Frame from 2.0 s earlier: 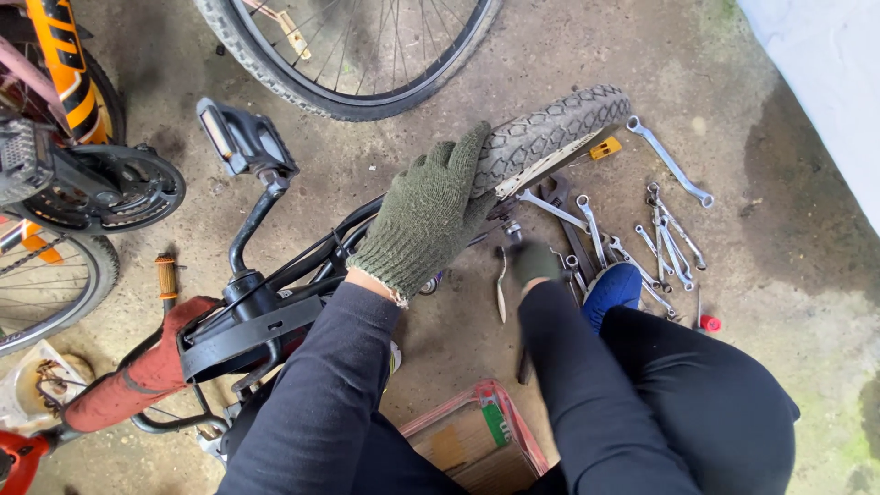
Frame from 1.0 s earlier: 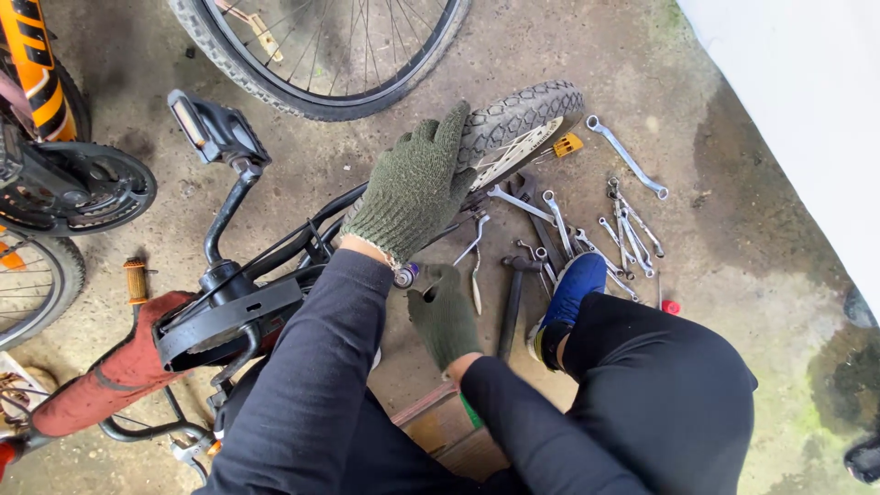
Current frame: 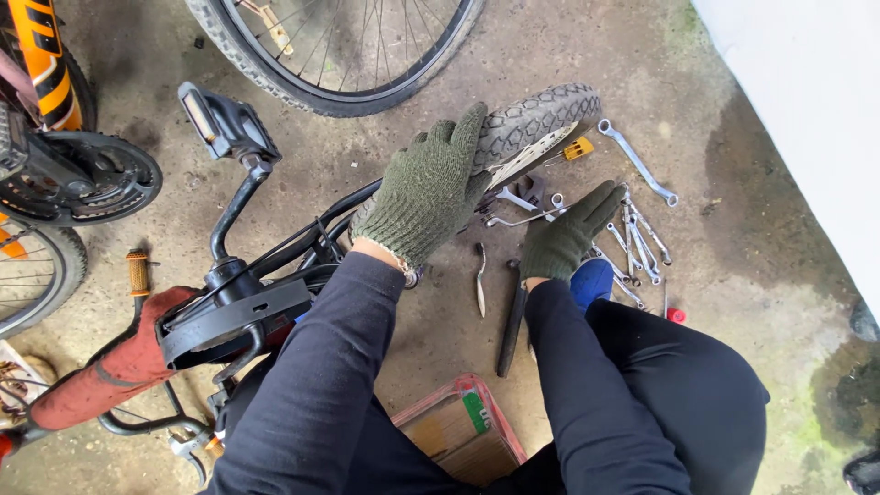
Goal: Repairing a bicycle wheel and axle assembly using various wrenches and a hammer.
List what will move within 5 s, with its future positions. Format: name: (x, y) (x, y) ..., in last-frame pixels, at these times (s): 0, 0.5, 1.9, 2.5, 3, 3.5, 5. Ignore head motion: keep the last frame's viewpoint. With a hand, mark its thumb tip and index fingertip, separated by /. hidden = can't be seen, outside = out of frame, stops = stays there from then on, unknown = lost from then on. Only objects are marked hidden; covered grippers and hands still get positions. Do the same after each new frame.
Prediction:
silver offset ring wrench: (529, 217) (560, 201) (526, 217) (519, 237) (503, 231) (490, 233) (491, 234)
right hand: (536, 216)/(610, 180) (561, 193)/(578, 195) (508, 216)/(495, 222) (484, 245)/(491, 220) (493, 231)/(509, 220) (504, 224)/(492, 225) (500, 219)/(499, 231)

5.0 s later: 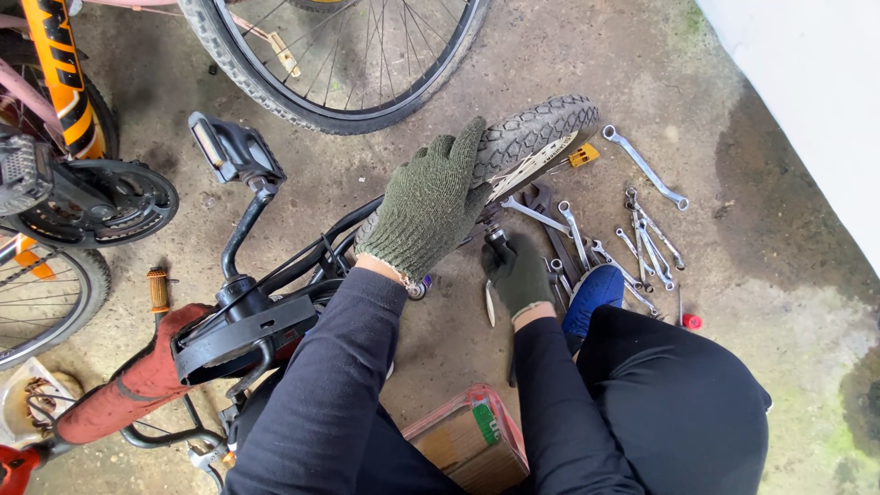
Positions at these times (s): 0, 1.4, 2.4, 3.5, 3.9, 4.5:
silver offset ring wrench: (498, 243) (494, 242) (515, 241) (530, 229) (560, 213) (481, 272)
right hand: (507, 228)/(507, 239) (480, 239)/(494, 232) (520, 236)/(511, 230) (491, 258)/(499, 251) (552, 236)/(525, 241) (501, 243)/(490, 244)

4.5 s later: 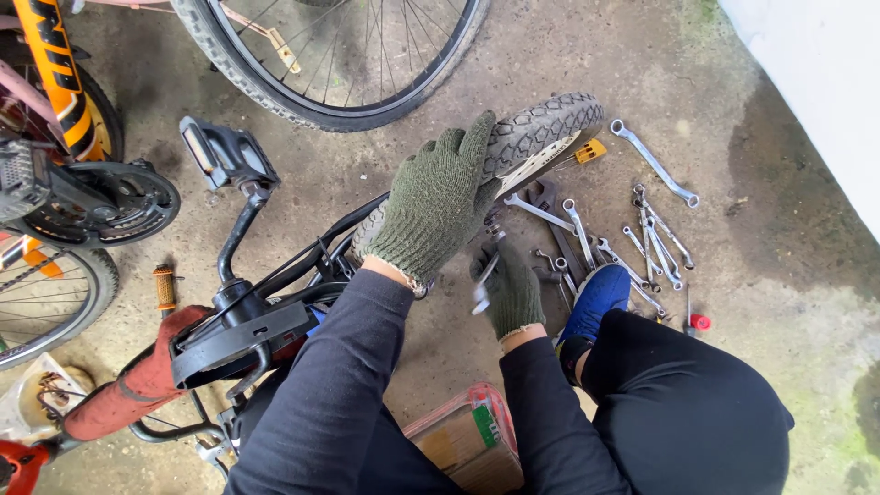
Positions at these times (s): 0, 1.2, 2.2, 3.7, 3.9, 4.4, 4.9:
silver offset ring wrench: (487, 271) (567, 211) (459, 283) (510, 251) (512, 263) (500, 281) (502, 284)
right hand: (508, 241)/(497, 243) (522, 230)/(530, 221) (483, 252)/(499, 251) (494, 235)/(505, 226) (505, 241)/(509, 230) (498, 232)/(501, 234) (500, 233)/(497, 239)

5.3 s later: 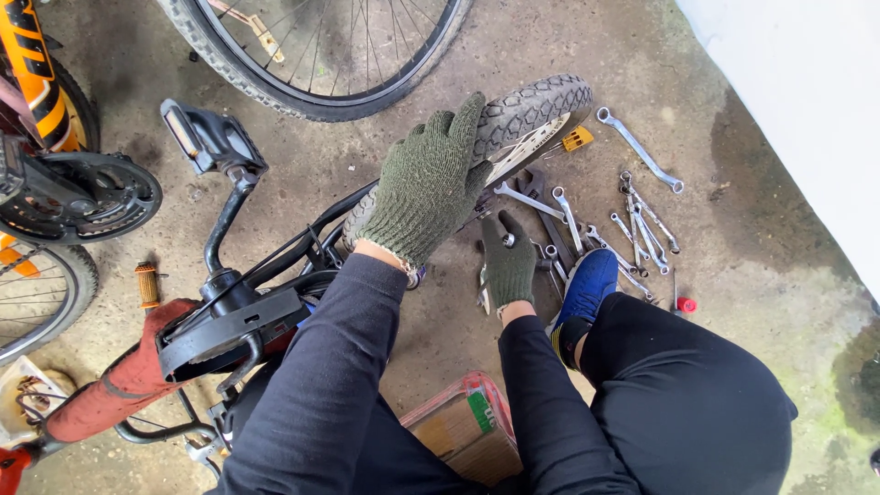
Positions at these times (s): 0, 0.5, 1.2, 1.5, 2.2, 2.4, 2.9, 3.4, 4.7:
silver offset ring wrench: (495, 268) (501, 258) (501, 258) (501, 258) (483, 274) (482, 281) (478, 270) (502, 266) (499, 243)
small metal axle nut: (484, 214) (486, 220) (485, 215) (485, 218) hidden hidden hidden (458, 266) (458, 266)
right hand: (482, 225)/(496, 220) (513, 213)/(505, 211) (482, 228)/(487, 219) (480, 226)/(489, 223) (471, 275)/(479, 271) (472, 284)/(479, 283) (473, 271)/(480, 273) (505, 242)/(513, 233) (484, 228)/(495, 214)

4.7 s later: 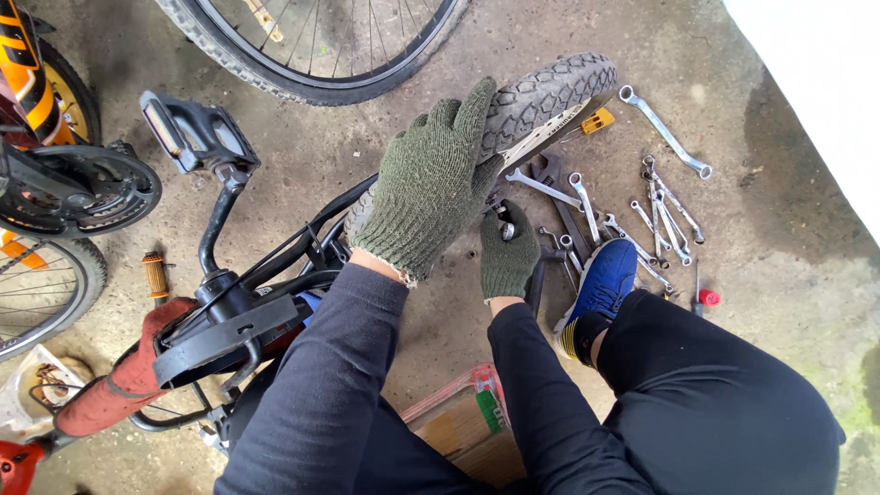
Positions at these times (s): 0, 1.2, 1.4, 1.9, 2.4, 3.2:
silver offset ring wrench: (507, 241) (513, 286) (516, 291) (484, 274) (496, 312) (496, 312)
left hand: (498, 159)/(486, 81) (495, 148)/(482, 69) (498, 145)/(483, 67) (488, 159)/(481, 75) (472, 177)/(463, 97) (454, 209)/(436, 116)
right hand: (492, 219)/(504, 204) (469, 260)/(477, 249) (473, 267)/(481, 248) (483, 278)/(485, 268) (514, 225)/(528, 214) (532, 244)/(541, 238)

